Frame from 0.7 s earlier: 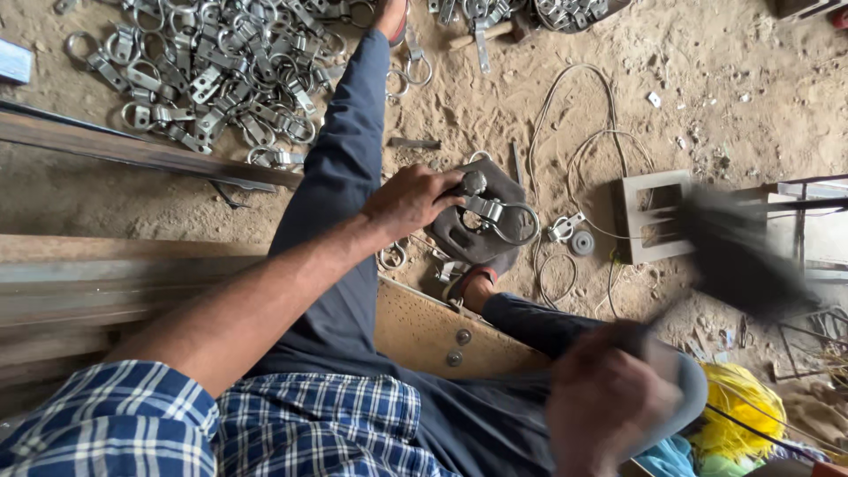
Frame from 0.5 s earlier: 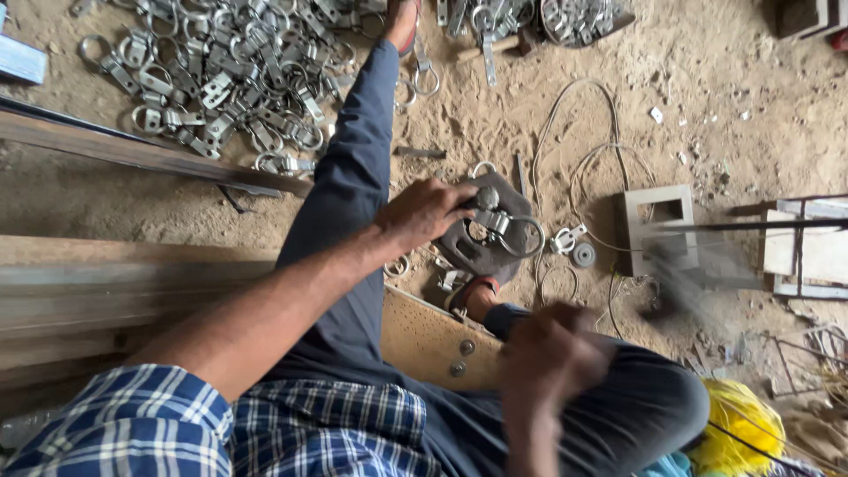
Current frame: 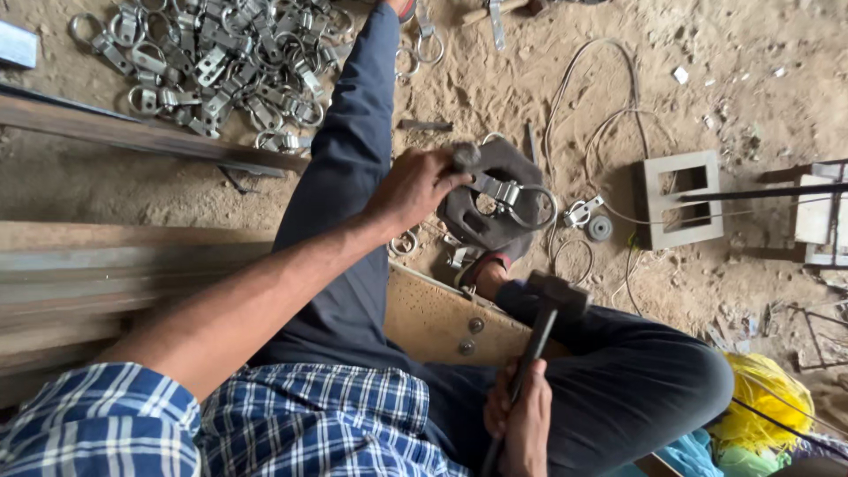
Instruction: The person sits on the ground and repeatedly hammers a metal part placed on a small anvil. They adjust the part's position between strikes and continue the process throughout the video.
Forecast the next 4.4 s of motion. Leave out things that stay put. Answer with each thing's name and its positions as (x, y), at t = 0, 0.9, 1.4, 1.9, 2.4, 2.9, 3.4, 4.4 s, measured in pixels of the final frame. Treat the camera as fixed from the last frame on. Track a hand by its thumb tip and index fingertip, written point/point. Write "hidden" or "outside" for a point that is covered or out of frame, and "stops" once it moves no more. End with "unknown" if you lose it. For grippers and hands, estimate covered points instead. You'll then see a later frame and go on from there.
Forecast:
small sledge hammer with dark handle: (541, 334) (539, 324) (743, 411) (546, 296) (563, 315) (556, 317) (549, 314) (771, 405)
steel punch with mushroomed head: (462, 159) (470, 164) (501, 180) (485, 182) (432, 154) (446, 154) (478, 156) (493, 173)
left hand: (468, 174)/(467, 164) (474, 182)/(469, 167) (491, 193)/(488, 178) (480, 186)/(487, 170) (450, 169)/(454, 157) (461, 172)/(461, 162) (475, 179)/(465, 167) (484, 186)/(482, 167)
right hand: (542, 362)/(508, 369) (540, 350)/(506, 364) (556, 318)/(542, 329) (547, 335)/(523, 347) (566, 343)/(531, 354) (562, 342)/(527, 353) (553, 344)/(518, 355) (751, 406)/(705, 363)

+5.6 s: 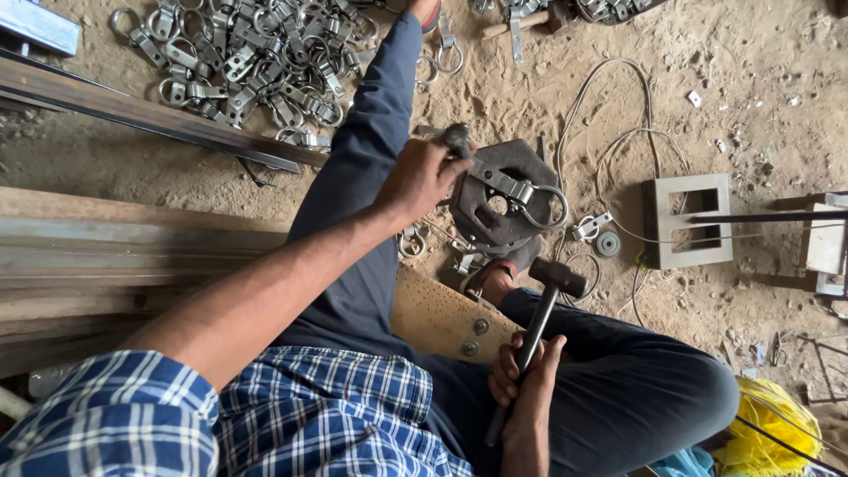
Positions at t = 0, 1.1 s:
small sledge hammer with dark handle: (541, 315) (529, 300)
steel punch with mushroomed head: (456, 138) (496, 164)
left hand: (471, 164)/(468, 159) (492, 179)/(493, 160)
right hand: (565, 336)/(515, 346) (533, 323)/(505, 339)

